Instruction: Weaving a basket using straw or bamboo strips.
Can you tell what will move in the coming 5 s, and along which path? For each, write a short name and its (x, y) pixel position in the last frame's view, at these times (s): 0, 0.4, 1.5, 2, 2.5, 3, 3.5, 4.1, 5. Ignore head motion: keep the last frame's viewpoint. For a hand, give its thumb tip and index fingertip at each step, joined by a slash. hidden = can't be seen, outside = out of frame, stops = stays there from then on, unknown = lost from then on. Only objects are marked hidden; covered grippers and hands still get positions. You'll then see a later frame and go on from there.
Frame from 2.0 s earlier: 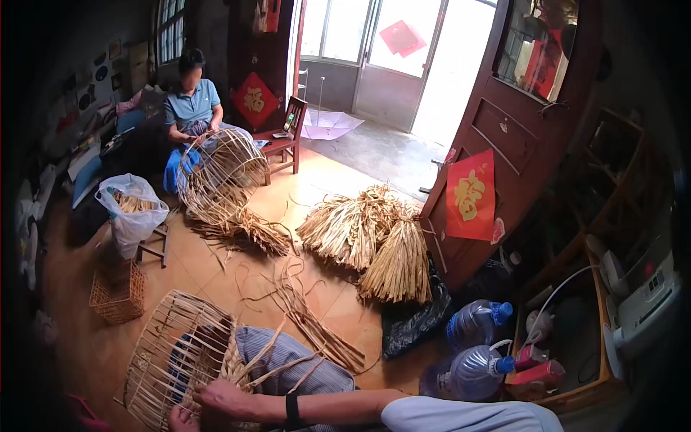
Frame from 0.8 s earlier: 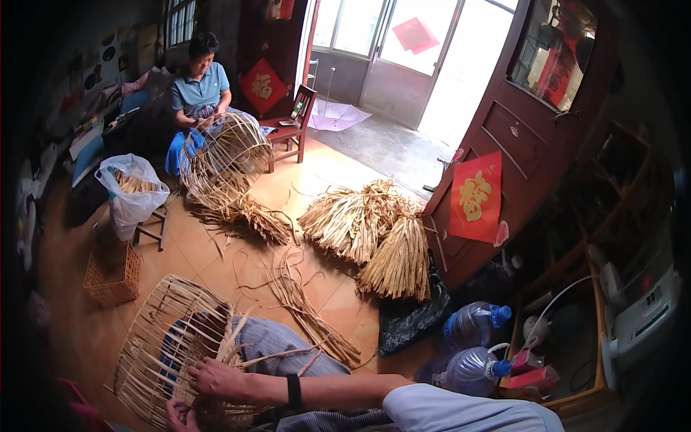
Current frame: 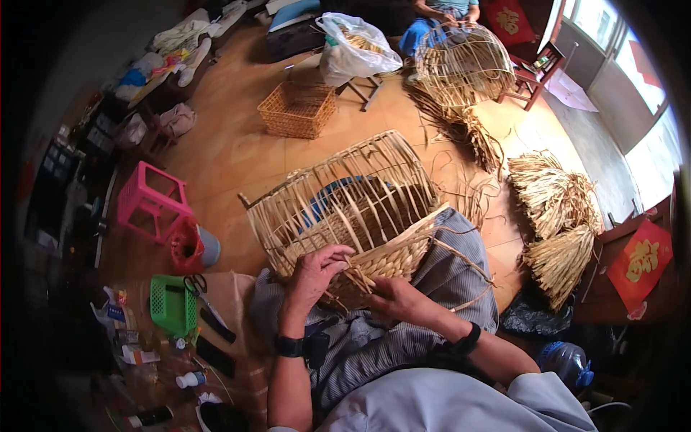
left hand: (344, 265)/(350, 253) (347, 263)/(351, 250) (351, 267)/(346, 254) (369, 275)/(348, 242) (369, 276)/(359, 258) (367, 275)/(358, 249) (341, 259)/(338, 257) (310, 264)/(307, 258) (305, 271)/(296, 260)
right hand: (367, 298)/(370, 297) (360, 296)/(362, 311) (345, 260)/(352, 253) (340, 228)/(340, 227) (356, 249)/(358, 240) (390, 243)/(391, 233) (417, 219)/(415, 240) (506, 256)/(502, 264) (462, 311)/(462, 310)

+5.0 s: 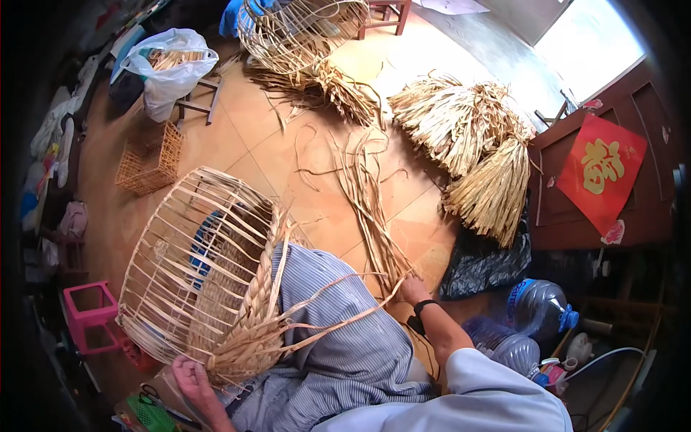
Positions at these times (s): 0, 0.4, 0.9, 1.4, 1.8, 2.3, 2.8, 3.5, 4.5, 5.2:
partly woven straw basket: (205, 275) (206, 272) (197, 293) (185, 312) (191, 308) (188, 308) (189, 305) (192, 307) (190, 311) (196, 309)
long straw strip: (387, 235) (402, 208) (387, 245) (261, 300) (264, 292) (264, 296) (255, 282) (252, 300) hidden hidden
left hand: (197, 364)/(186, 356) (201, 359)/(192, 350) (205, 358)/(195, 352) (227, 339)/(218, 334) (226, 335)/(217, 321) (224, 333)/(212, 327) (230, 337)/(222, 334) (226, 337)/(227, 326) (238, 344)/(226, 328) (238, 331)/(228, 323)
right hand: (402, 287)/(401, 284) (405, 263)/(403, 258) (406, 212)/(405, 199) (248, 327)/(243, 318) (238, 320)/(238, 316) (238, 325)/(235, 320) (244, 329)/(235, 319) (265, 336)/(258, 328) (229, 374)/(231, 379) (669, 281)/(611, 347)

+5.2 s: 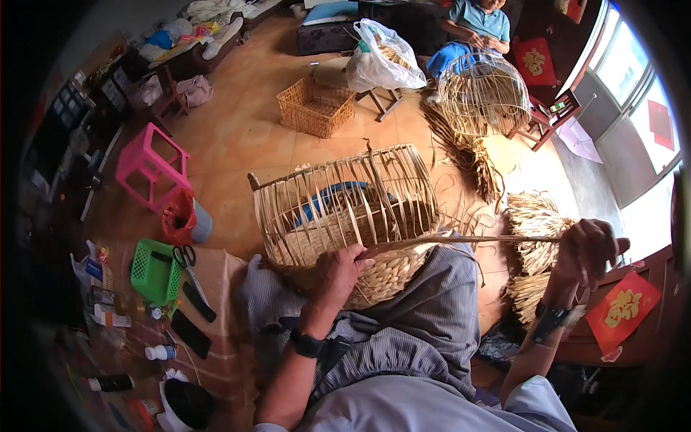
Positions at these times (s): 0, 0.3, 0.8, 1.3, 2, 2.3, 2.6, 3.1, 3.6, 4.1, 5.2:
left hand: (372, 261)/(363, 251) (368, 262)/(361, 253) (385, 272)/(360, 235) (380, 272)/(367, 261) (386, 271)/(366, 257) (375, 255)/(366, 256) (368, 256)/(363, 266) (342, 265)/(337, 262) (344, 264)/(346, 257) stops
right hand: (628, 242)/(613, 258) (397, 274)/(398, 262) (367, 203)/(364, 206) (364, 239)/(365, 230) (414, 243)/(415, 238) (394, 249)/(402, 235) (390, 255)/(400, 252) (393, 242)/(386, 251) (414, 257)/(406, 281) (468, 239)/(455, 236) (387, 267)/(391, 252)

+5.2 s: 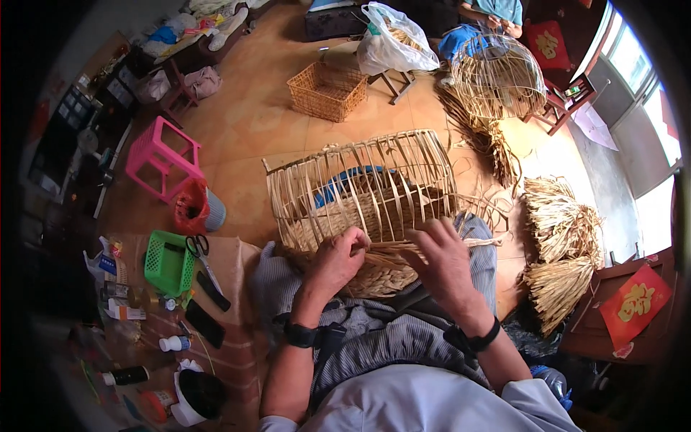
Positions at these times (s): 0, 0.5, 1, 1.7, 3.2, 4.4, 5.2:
left hand: (363, 249)/(361, 242) (366, 245)/(362, 237) (366, 249)/(366, 238) (367, 264)/(376, 241) (395, 264)/(380, 240) (390, 267)/(383, 246) (278, 257)/(280, 249)
right hand: (407, 252)/(412, 236) (394, 244)/(392, 231) (407, 258)/(400, 245) (402, 284)/(403, 276) (373, 223)/(381, 222) (421, 247)/(423, 241) (452, 225)/(439, 243)

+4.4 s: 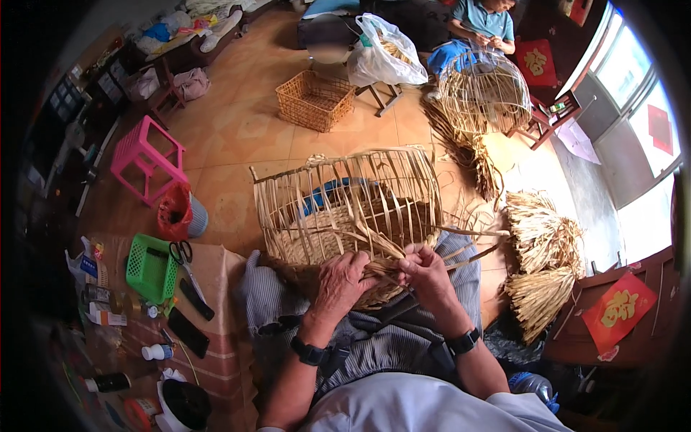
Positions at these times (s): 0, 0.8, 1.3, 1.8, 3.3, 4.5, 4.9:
partly woven straw basket: (348, 225) (345, 224) (352, 221) (359, 216) stops
long straw strip: hidden hidden hidden hidden (453, 277) (478, 258) (464, 227)
left hand: (373, 280)/(366, 259) (262, 270)/(264, 262) (328, 273)/(335, 261) (360, 257)/(358, 255) (318, 264)/(319, 256) (335, 268)/(339, 261) (336, 257)/(343, 245)
right hand: (404, 260)/(406, 254) (434, 238)/(422, 256) (513, 226)/(509, 220) (441, 255)/(439, 240) (460, 307)/(457, 310) (482, 287)/(484, 284) (480, 254)/(483, 240)

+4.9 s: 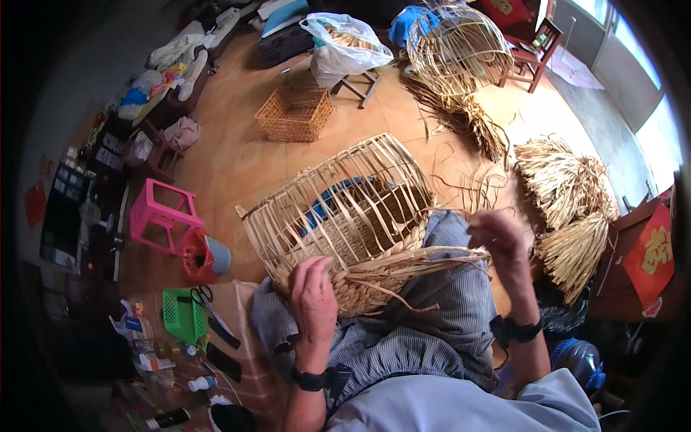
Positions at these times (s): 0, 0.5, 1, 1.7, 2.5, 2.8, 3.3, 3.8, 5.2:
partly woven straw basket: (337, 224) (332, 235) stops
long straw strip: (451, 212) (408, 250) (409, 254) (414, 253) hidden hidden hidden hidden hidden
left hand: (323, 273)/(327, 260) (346, 265)/(344, 253) (351, 265)/(346, 257) (350, 267)/(350, 257) (356, 267)/(359, 260) (355, 275)/(359, 261) (366, 271)/(357, 261) (364, 263)/(355, 260) (380, 277)/(365, 263)
right hand: (476, 237)/(476, 221) (380, 259)/(384, 255) (370, 265)/(382, 261) (383, 265)/(392, 261) (380, 300)/(387, 295) (363, 289)/(365, 298) (524, 219)/(499, 247) (544, 231)/(557, 220) (360, 250)/(362, 245)

